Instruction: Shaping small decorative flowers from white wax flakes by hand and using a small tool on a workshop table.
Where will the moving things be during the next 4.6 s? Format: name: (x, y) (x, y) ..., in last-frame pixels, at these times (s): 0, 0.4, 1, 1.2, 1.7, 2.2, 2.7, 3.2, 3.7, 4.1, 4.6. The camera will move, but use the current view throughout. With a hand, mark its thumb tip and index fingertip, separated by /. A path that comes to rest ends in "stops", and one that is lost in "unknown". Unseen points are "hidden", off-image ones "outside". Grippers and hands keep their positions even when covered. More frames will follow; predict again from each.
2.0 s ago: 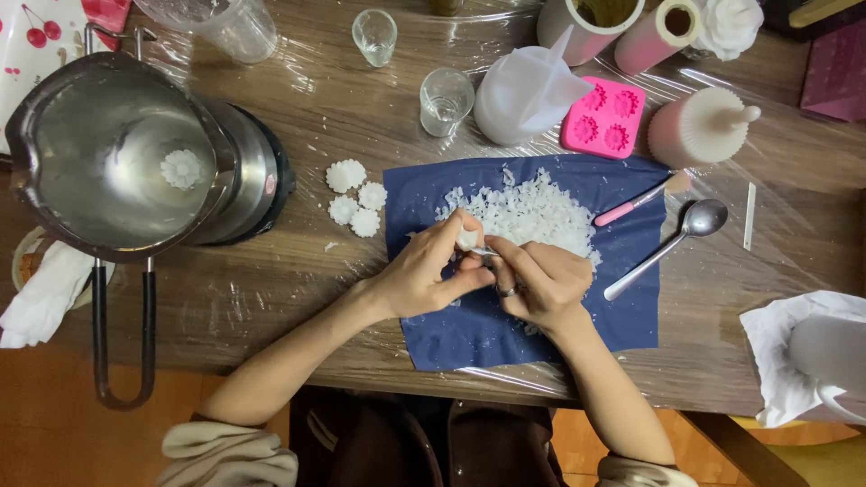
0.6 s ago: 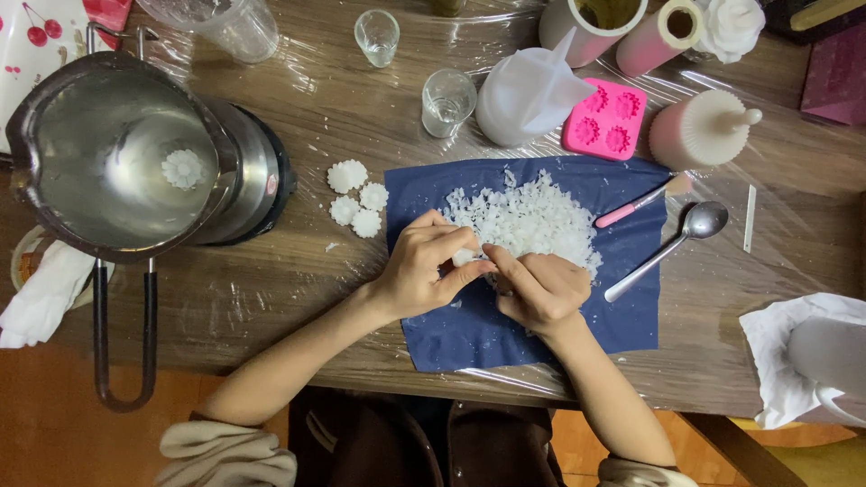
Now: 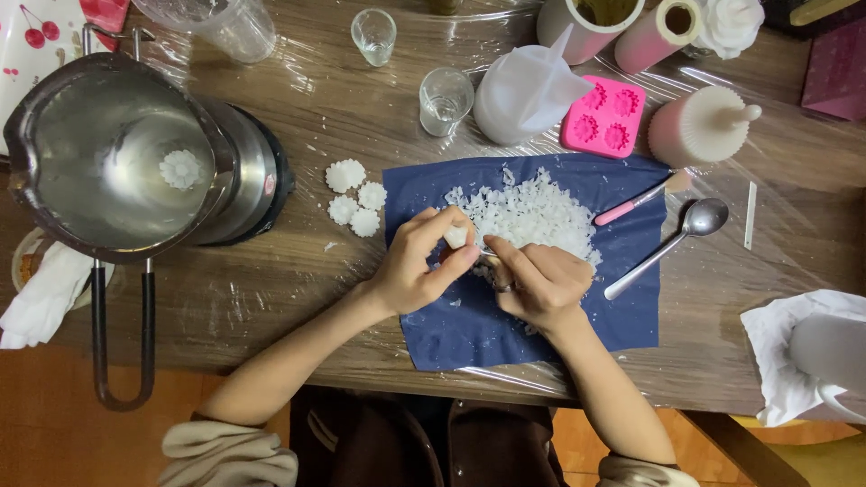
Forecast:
small white wax piece with wick: (456, 237) (446, 221) (461, 239) (469, 234) (476, 232) (481, 230) (480, 232) (481, 231) (474, 230) (450, 223) (457, 217)
thin metal carving tool: (487, 253) (492, 250) (487, 249) (492, 246) (497, 244) (499, 243) hidden hidden hidden (519, 285) (540, 274)
left hand: (479, 242)/(467, 253) (469, 227)/(469, 233) (468, 245)/(469, 242) (475, 241)/(479, 227) (484, 237)/(498, 213) (479, 235)/(492, 218) (484, 241)/(487, 215) (481, 241)/(491, 212) (466, 224)/(489, 215) (438, 207)/(478, 204) (472, 223)/(476, 206)
right hand: (501, 255)/(495, 251) (507, 256)/(498, 243) (499, 256)/(492, 246) (505, 255)/(495, 243) (509, 250)/(498, 235) (506, 245)/(498, 228) (512, 252)/(494, 225) (510, 251)/(498, 234) (503, 254)/(495, 246) (430, 304)/(427, 301) (475, 258)/(470, 254)

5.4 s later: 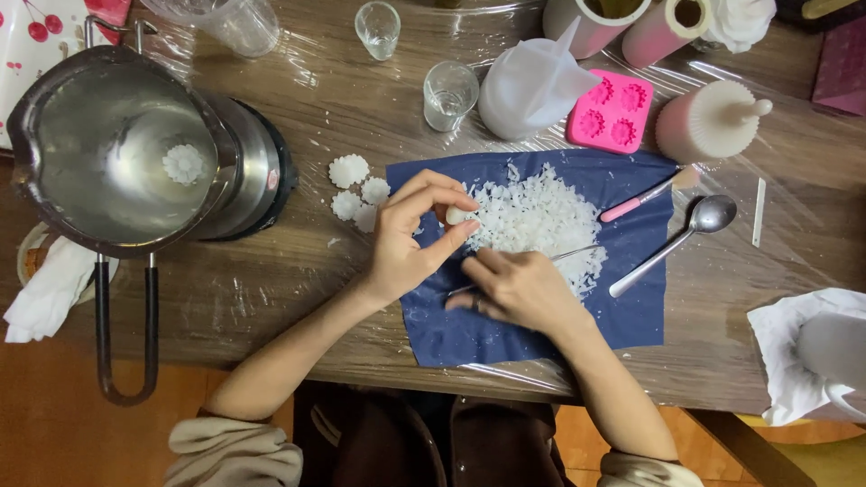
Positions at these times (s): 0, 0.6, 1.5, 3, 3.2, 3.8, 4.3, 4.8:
small white wax piece with wick: (457, 215) (463, 211) (479, 279) (478, 235) (477, 237) (475, 241) stops
thin metal carving tool: (525, 268) (501, 251) (504, 235) (499, 244) (498, 245) (493, 253) (493, 249) (488, 245)
left hand: (475, 219)/(476, 206) (472, 221)/(482, 198) (483, 293)/(523, 216) (494, 248)/(499, 206) (491, 255)/(488, 225) (493, 253)/(493, 224) (498, 252)/(499, 233) (495, 249)/(492, 236)
right hand: (453, 300)/(475, 279) (504, 254)/(505, 248) (519, 236)/(513, 234) (514, 249)/(504, 241) (511, 251)/(503, 245) (506, 255)/(498, 252) (509, 258)/(504, 258) (515, 250)/(502, 253)

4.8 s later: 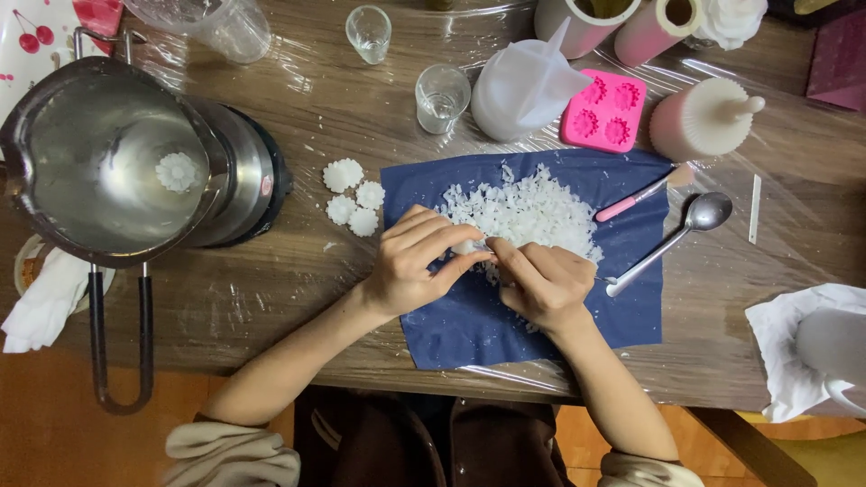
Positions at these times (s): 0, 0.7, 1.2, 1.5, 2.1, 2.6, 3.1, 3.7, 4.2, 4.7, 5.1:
small white wax piece with wick: (465, 246) (452, 274) (440, 274) (435, 273) (433, 273) (433, 269) (432, 267) (430, 262) (433, 273) stops
thin metal carving tool: (483, 246) (467, 279) (457, 298) (448, 299) (451, 293) (442, 288) (441, 285) (442, 278) (446, 292) stops
left hand: (489, 250)/(486, 237) (469, 284)/(457, 270) (438, 279)/(442, 271) (433, 281)/(436, 264) (435, 277)/(431, 269) (432, 273)/(432, 268) (436, 271)/(432, 267) (429, 265)/(426, 254) (433, 270)/(425, 270) (439, 275)/(431, 278) (436, 274)/(429, 277)
right hand: (510, 250)/(497, 253) (523, 296)/(510, 255) (497, 347)/(474, 296) (482, 336)/(458, 298) (477, 333)/(462, 290) (482, 345)/(454, 297) (488, 345)/(450, 294) (476, 332)/(452, 286) (483, 346)/(455, 296) (477, 341)/(453, 293) (484, 340)/(455, 293)

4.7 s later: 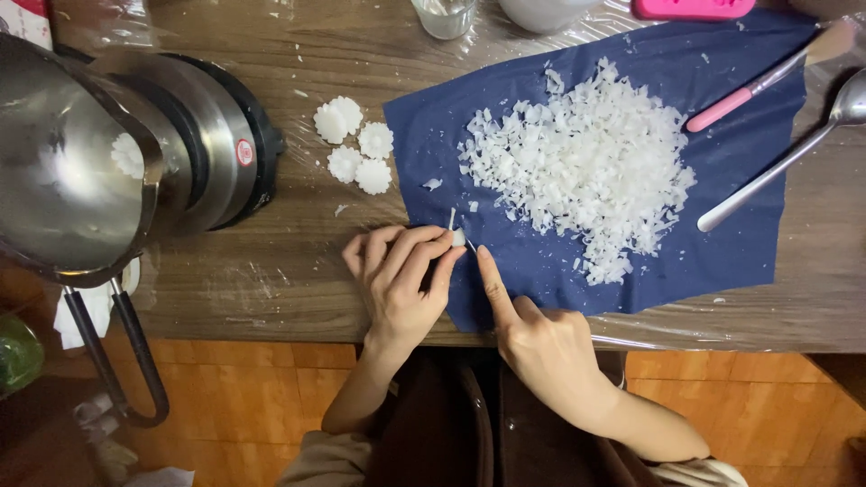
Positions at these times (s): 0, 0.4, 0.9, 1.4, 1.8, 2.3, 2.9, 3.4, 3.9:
right hand: (518, 304)/(483, 255) (526, 305)/(484, 257) (518, 305)/(486, 255) (536, 305)/(497, 256) (524, 308)/(488, 257) (516, 306)/(487, 252) (525, 315)/(493, 264) (519, 312)/(486, 265) (513, 311)/(478, 265)

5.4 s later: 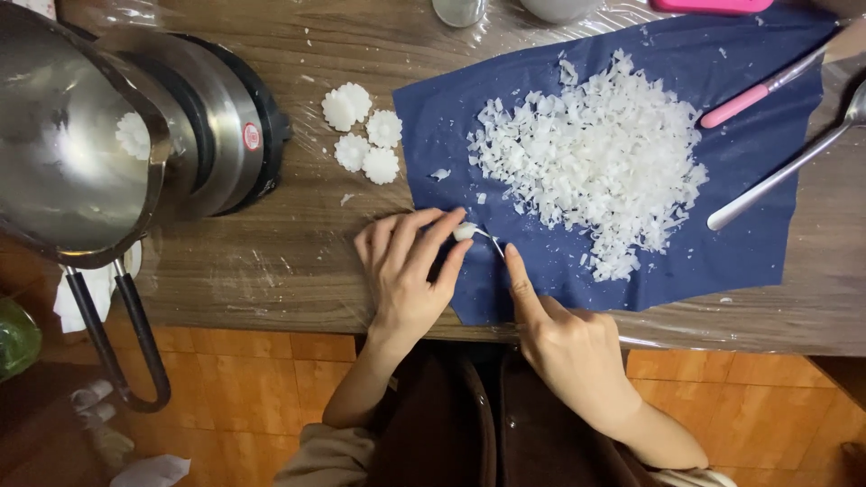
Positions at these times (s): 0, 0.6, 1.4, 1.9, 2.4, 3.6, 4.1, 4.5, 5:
thin metal carving tool: (499, 249) (487, 253) (480, 250) stops
right hand: (547, 307)/(511, 252) (527, 301)/(501, 257) (534, 304)/(492, 256) (529, 303)/(493, 256) (533, 306)/(494, 254) (528, 312)/(493, 258) (513, 303)/(490, 257) (515, 303)/(492, 256) (523, 304)/(493, 256)

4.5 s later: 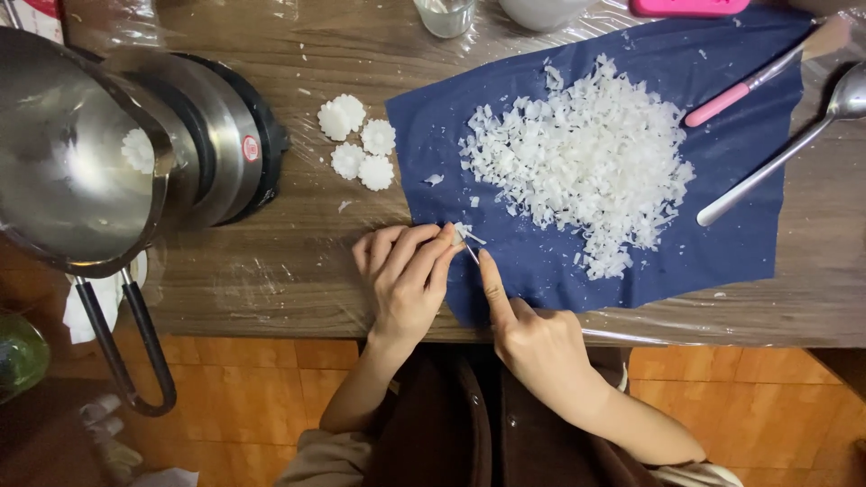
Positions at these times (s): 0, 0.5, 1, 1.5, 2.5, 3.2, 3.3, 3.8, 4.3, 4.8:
thin metal carving tool: (472, 253) (473, 254) (473, 253) (473, 251) (475, 249) (489, 246) (499, 239) (465, 253) (485, 237) (461, 270)
left hand: (462, 237)/(454, 232) (463, 238)/(455, 231) (463, 239)/(456, 230) (463, 237)/(456, 229) (461, 236)/(457, 228) (443, 236)/(456, 234) (451, 238)/(455, 235) (442, 249)/(444, 239) (435, 239)/(448, 226) (448, 248)/(455, 244)
right hand: (510, 303)/(485, 257) (518, 304)/(486, 257) (520, 306)/(487, 256) (526, 305)/(487, 254) (519, 308)/(488, 250) (537, 305)/(504, 243) (533, 295)/(510, 237) (500, 295)/(479, 247) (521, 283)/(498, 240) (505, 303)/(479, 274)

